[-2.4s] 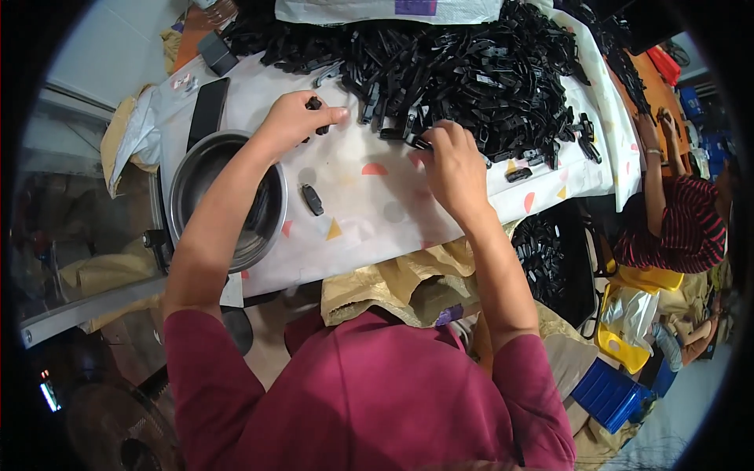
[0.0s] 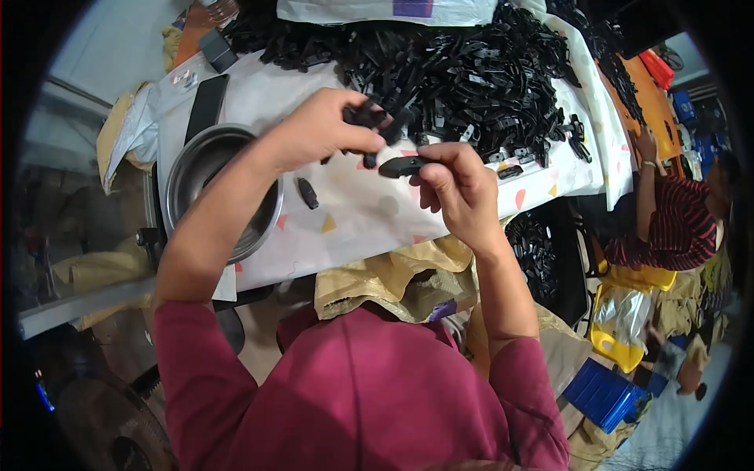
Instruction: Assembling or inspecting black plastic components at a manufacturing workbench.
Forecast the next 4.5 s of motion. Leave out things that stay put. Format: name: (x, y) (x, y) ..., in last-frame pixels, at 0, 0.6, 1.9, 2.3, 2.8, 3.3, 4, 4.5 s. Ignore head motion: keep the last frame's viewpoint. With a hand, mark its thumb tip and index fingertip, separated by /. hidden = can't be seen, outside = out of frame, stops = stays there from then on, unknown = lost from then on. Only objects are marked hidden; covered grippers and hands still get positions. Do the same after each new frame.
bunch of black plastic clip bodies: (372, 122) (398, 160) hidden hidden hidden hidden hidden hidden
black plastic clip body: hidden hidden (383, 120) (386, 156) (395, 160) (372, 169) hidden hidden
black oval plastic clip lever: hidden hidden (403, 143) (383, 173) (385, 181) (377, 174) hidden hidden
black plastic clip body: hidden hidden hidden hidden hidden hidden (349, 106) (359, 164)
black oval plastic clip lever: hidden hidden hidden hidden hidden hidden (425, 142) (394, 163)
left hand: (375, 139)/(378, 128) (410, 197)/(409, 159) (385, 118)/(382, 116) (388, 148)/(390, 153) (392, 211)/(390, 156) (373, 187)/(371, 159) (351, 121)/(336, 111) (385, 167)/(381, 150)
right hand: (424, 163)/(421, 147) (421, 177)/(439, 160) (421, 150)/(420, 137) (403, 179)/(407, 164) (404, 190)/(409, 179) (390, 184)/(401, 159) (426, 148)/(428, 140) (411, 179)/(414, 160)

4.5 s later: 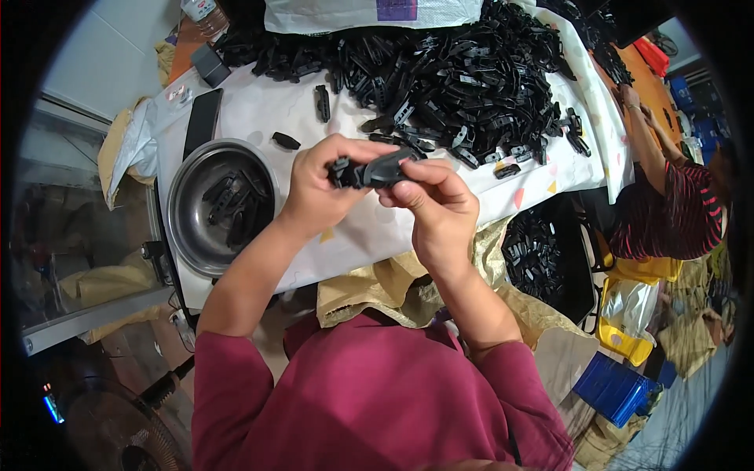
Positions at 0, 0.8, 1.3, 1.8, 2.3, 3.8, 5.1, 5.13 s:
black plastic clip body: (351, 173) (233, 197) hidden hidden hidden hidden hidden hidden
black plastic clip body: (322, 104) (322, 104) (335, 86) (367, 159) (376, 163) hidden hidden hidden
black oval plastic clip lever: hidden (411, 147) (408, 163) (370, 178) (374, 180) hidden hidden hidden
left hand: (378, 175)/(372, 158) (240, 204)/(227, 179) (336, 98)/(329, 90) (358, 156)/(369, 149) (370, 199)/(378, 160) (361, 150)/(353, 149) (373, 102)/(362, 90) (371, 103)/(361, 91)
right hand: (403, 186)/(406, 166) (408, 156)/(420, 140) (411, 167)/(417, 154) (390, 184)/(388, 164) (394, 188)/(395, 175) (395, 158)/(390, 132) (395, 152)/(392, 134) (397, 153)/(396, 136)

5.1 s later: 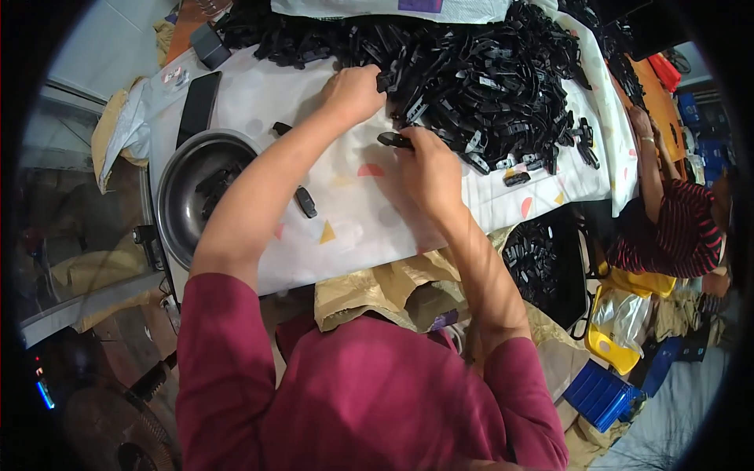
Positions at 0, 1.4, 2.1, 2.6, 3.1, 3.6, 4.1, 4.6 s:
black plastic clip body: (384, 81) (333, 189) hidden hidden hidden hidden hidden hidden
black oval plastic clip lever: (395, 140) (345, 197) hidden hidden hidden hidden hidden hidden
black plastic clip body: hidden (371, 130) (366, 150) (394, 137) (409, 150) (397, 167) hidden hidden
black oval plastic clip lever: hidden hidden (421, 137) (410, 154) (396, 168) (399, 178) hidden hidden
left hand: (381, 95)/(372, 82) (325, 209)/(320, 178) (354, 142)/(361, 139) (377, 124)/(383, 120) (363, 121)/(398, 125) (400, 181)/(399, 141) (415, 112)/(410, 103) (370, 115)/(370, 118)
right hand: (406, 152)/(407, 133) (369, 203)/(378, 169) (429, 151)/(430, 133) (413, 168)/(411, 147) (416, 183)/(419, 167) (407, 187)/(422, 167) (464, 163)/(461, 152) (443, 136)/(447, 127)

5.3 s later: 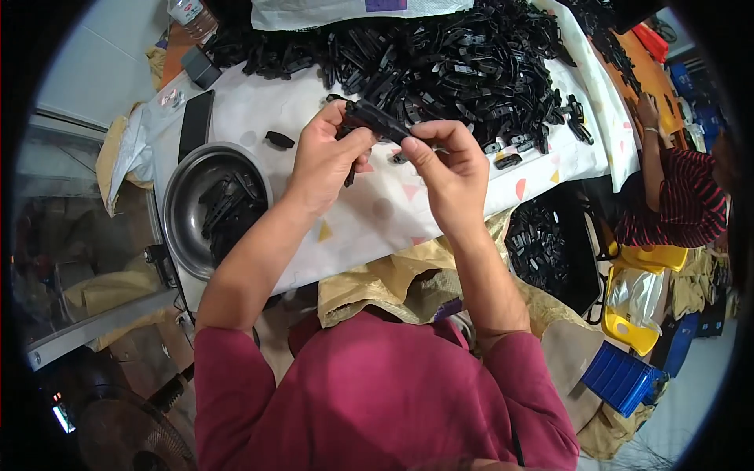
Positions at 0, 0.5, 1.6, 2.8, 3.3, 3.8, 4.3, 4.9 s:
black plastic clip body: (368, 117) (375, 136) (347, 177) hidden hidden hidden hidden hidden
black oval plastic clip lever: (398, 134) (394, 151) (367, 184) hidden hidden hidden hidden hidden
bunch of black plastic clip bodies: hidden hidden hidden (355, 157) (354, 172) (358, 192) (230, 198) hidden
black oval plastic clip lever: hidden hidden hidden (392, 160) (391, 179) (381, 189) hidden hidden
black oval plastic clip lever: hidden hidden hidden hidden hidden hidden (382, 105) (417, 126)
left hand: (372, 132)/(368, 123) (380, 152)/(368, 140) (360, 186)/(350, 167) (387, 137)/(386, 136) (387, 159)/(394, 150) (362, 208)/(363, 179) (235, 208)/(221, 181) (386, 100)/(384, 105)
right hand: (403, 147)/(410, 126) (412, 162)/(421, 146) (362, 192)/(377, 162) (400, 142)/(395, 136) (406, 185)/(406, 167) (375, 204)/(386, 172) (382, 113)/(397, 107) (436, 130)/(434, 116)

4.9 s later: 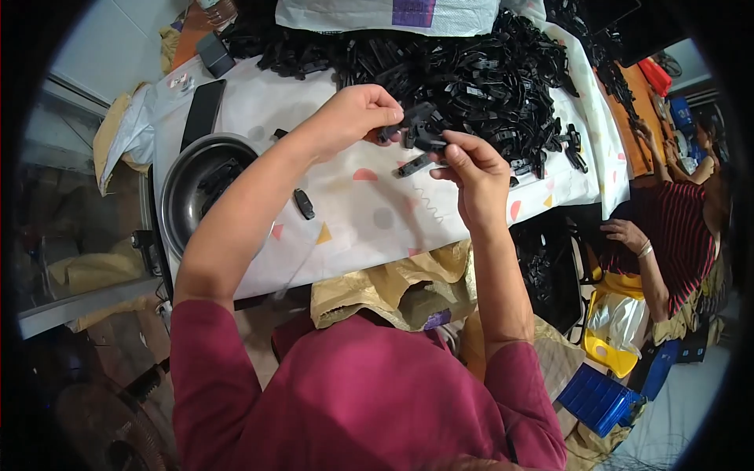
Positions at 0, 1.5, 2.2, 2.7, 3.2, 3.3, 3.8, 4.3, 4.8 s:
black plastic clip body: (415, 165) (412, 153) (415, 181) (392, 190) hidden hidden hidden hidden hidden
black oval plastic clip lever: hidden (463, 177) (428, 198) (407, 192) hidden hidden hidden hidden hidden
bunch of black plastic clip bodies: hidden hidden hidden hidden (389, 71) (385, 72) (404, 130) (409, 153) (401, 165)
black oval plastic clip lever: hidden hidden (456, 161) (456, 161) (441, 174) (448, 165) (448, 148) (463, 161) (458, 166)
left hand: (402, 112)/(399, 117) (410, 170)/(400, 158) (424, 208)/(427, 177) (395, 213)/(397, 189) (390, 84)/(378, 67) (390, 86)/(380, 72) (430, 147)/(428, 116) (439, 168)/(433, 138) (426, 193)/(419, 153)
right hand: (447, 147)/(446, 133) (463, 185)/(469, 170) (442, 208)/(440, 190) (415, 204)/(419, 179) (445, 181)/(451, 166) (444, 179)/(454, 166) (451, 158)/(451, 139) (450, 178)/(456, 153) (440, 191)/(454, 169)

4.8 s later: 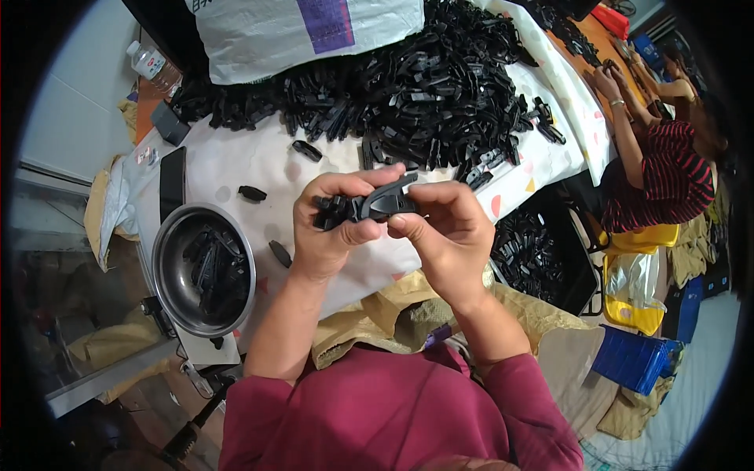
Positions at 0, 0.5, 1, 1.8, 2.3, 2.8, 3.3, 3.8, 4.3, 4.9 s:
bunch of black plastic clip bodies: (344, 208) (340, 214) (186, 270) hidden hidden hidden hidden hidden hidden hidden
black oval plastic clip lever: (389, 204) (382, 230) hidden hidden hidden hidden hidden hidden hidden hidden
black oval plastic clip lever: (307, 151) (307, 151) (307, 151) (324, 176) (318, 176) (312, 176) (305, 176) stops
black plastic clip body: hidden hidden hidden hidden (336, 114) (340, 185) (341, 210) (335, 209) (367, 193) (349, 221)
black oval plastic clip lever: hidden hidden hidden (376, 145) (504, 168) (541, 154) (479, 140) (599, 121) (387, 216) (358, 235)
left hand: (375, 230)/(361, 189) (365, 234)/(362, 185) (196, 267)/(169, 255) (318, 171)/(309, 168) (346, 130)/(329, 129) (346, 197)/(333, 162) (342, 221)/(330, 185) (337, 220)/(328, 185) (364, 211)/(354, 173) (343, 244)/(338, 206)
right hand: (396, 220)/(406, 192) (389, 238)/(408, 201) (606, 266)/(625, 174) (370, 163)/(379, 159) (500, 182)/(493, 153) (574, 152)/(555, 105) (501, 159)/(498, 136) (619, 145)/(603, 126) (401, 232)/(413, 206) (360, 243)/(390, 200)

